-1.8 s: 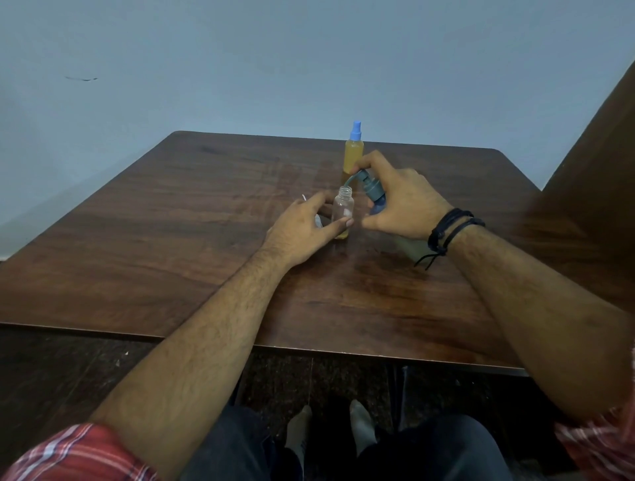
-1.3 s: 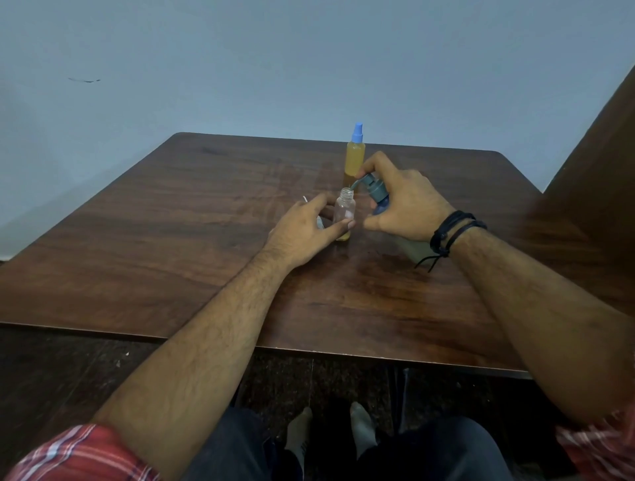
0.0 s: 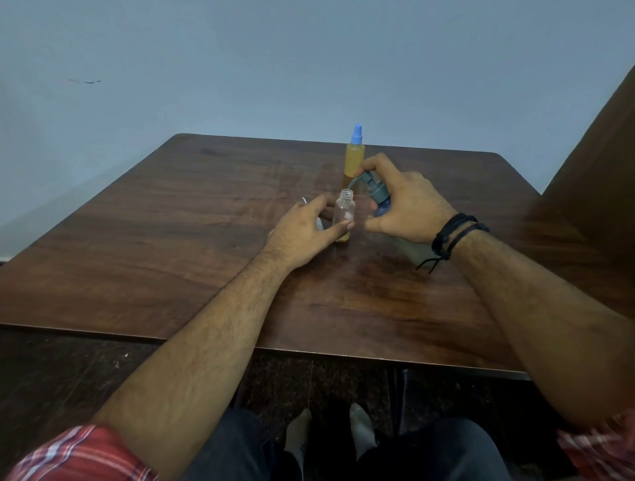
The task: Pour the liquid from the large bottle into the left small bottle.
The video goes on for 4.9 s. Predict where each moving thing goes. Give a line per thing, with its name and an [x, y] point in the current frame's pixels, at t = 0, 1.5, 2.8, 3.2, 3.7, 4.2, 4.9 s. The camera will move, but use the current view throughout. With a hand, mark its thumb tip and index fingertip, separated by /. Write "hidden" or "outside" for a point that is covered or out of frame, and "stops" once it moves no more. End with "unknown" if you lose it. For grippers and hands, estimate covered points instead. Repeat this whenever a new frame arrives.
left hand: [354, 221]/[340, 205] [345, 210]/[339, 196] [346, 209]/[341, 196] [346, 210]/[340, 197] [346, 211]/[340, 196] [345, 212]/[342, 197] [334, 198]/[336, 190]

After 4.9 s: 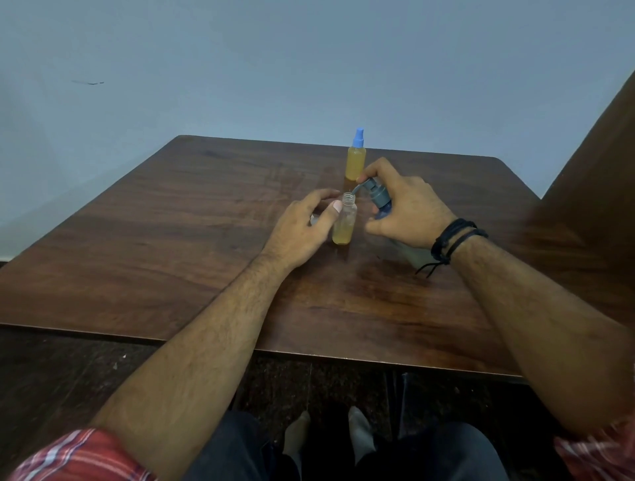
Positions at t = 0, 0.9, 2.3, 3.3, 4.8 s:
left hand: [335, 202]/[338, 194] [342, 212]/[341, 199] stops

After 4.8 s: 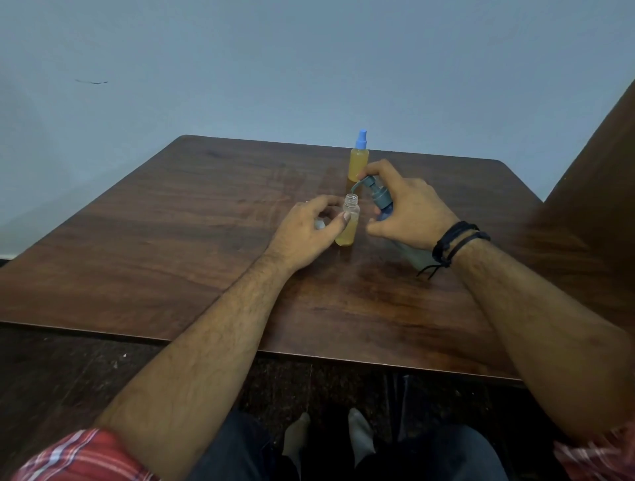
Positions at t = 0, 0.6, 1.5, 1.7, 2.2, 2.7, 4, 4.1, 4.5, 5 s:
left hand: [346, 214]/[345, 203] [346, 214]/[345, 202] [346, 215]/[345, 203] [346, 216]/[344, 203] [346, 215]/[345, 203] [346, 214]/[346, 202] [347, 214]/[344, 201] [349, 216]/[345, 201] [351, 229]/[347, 207] [350, 229]/[346, 209]

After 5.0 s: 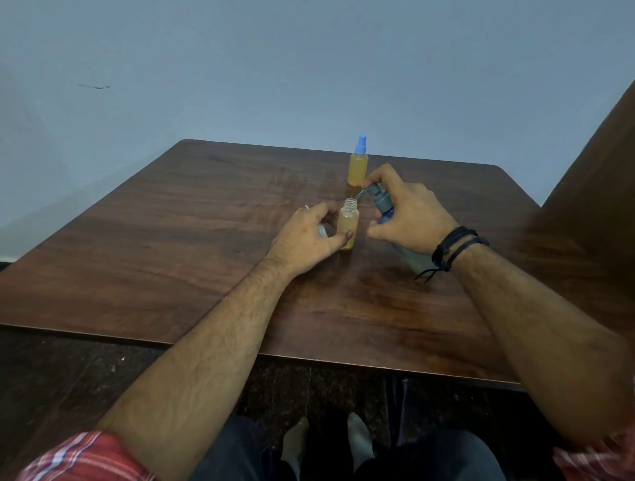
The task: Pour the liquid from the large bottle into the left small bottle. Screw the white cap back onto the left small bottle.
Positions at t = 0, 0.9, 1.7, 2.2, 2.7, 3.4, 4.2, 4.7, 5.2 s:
large blue pump bottle: [396, 224] [394, 224] [393, 224] [394, 224] [395, 223] [411, 216] [417, 207] stops
white spray cap with tube: [322, 230] [322, 230] [322, 230] [322, 230] [322, 230] [322, 230] [322, 236] [314, 234] [300, 190]
left hand: [350, 234]/[346, 214] [348, 233]/[345, 215] [348, 233]/[346, 213] [347, 233]/[344, 214] [348, 233]/[346, 213] [349, 237]/[342, 207] [321, 244]/[322, 237] [312, 237]/[313, 225] [295, 197]/[299, 182]
right hand: [369, 225]/[366, 188] [368, 227]/[363, 190] [368, 226]/[360, 183] [368, 225]/[359, 182] [368, 225]/[361, 181] [383, 197]/[400, 149] [397, 181]/[427, 164] [417, 197]/[445, 164] [338, 230]/[365, 196]

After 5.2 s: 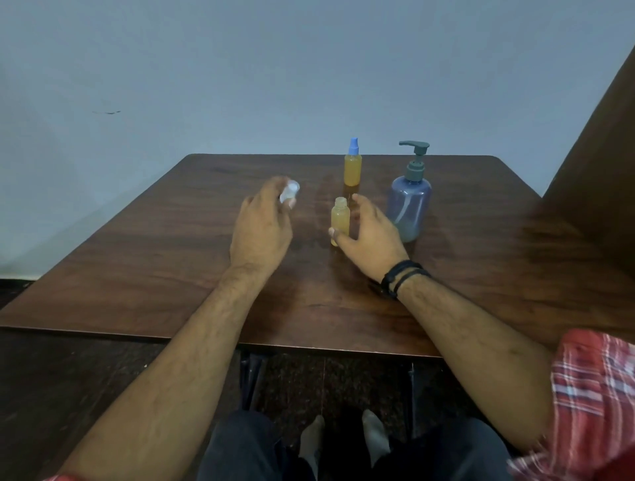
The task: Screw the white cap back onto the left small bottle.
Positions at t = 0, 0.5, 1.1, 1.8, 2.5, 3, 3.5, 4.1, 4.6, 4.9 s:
white spray cap with tube: [289, 191] [307, 142] [316, 142] [333, 169] [339, 185] stops
left hand: [288, 199]/[290, 184] [308, 143]/[293, 130] [317, 144]/[304, 131] [336, 169]/[326, 156] [341, 189]/[332, 175] [345, 195]/[339, 187] [351, 195]/[338, 194] [345, 196]/[341, 207] [353, 200]/[337, 199] [348, 201]/[342, 191]
right hand: [332, 227]/[356, 193] [331, 225]/[345, 201] [330, 225]/[345, 200] [332, 227]/[342, 202] stops

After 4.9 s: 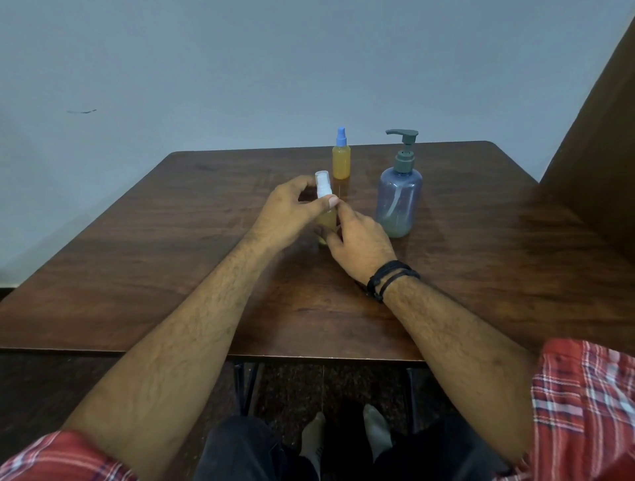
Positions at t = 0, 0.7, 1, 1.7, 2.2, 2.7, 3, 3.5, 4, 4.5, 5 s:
right hand: [317, 222]/[329, 202] [318, 223]/[328, 196] [318, 223]/[330, 204] [316, 224]/[330, 202] [317, 224]/[329, 199] [317, 224]/[329, 198] [318, 224]/[330, 202] [319, 226]/[329, 199] [319, 225]/[334, 213] stops

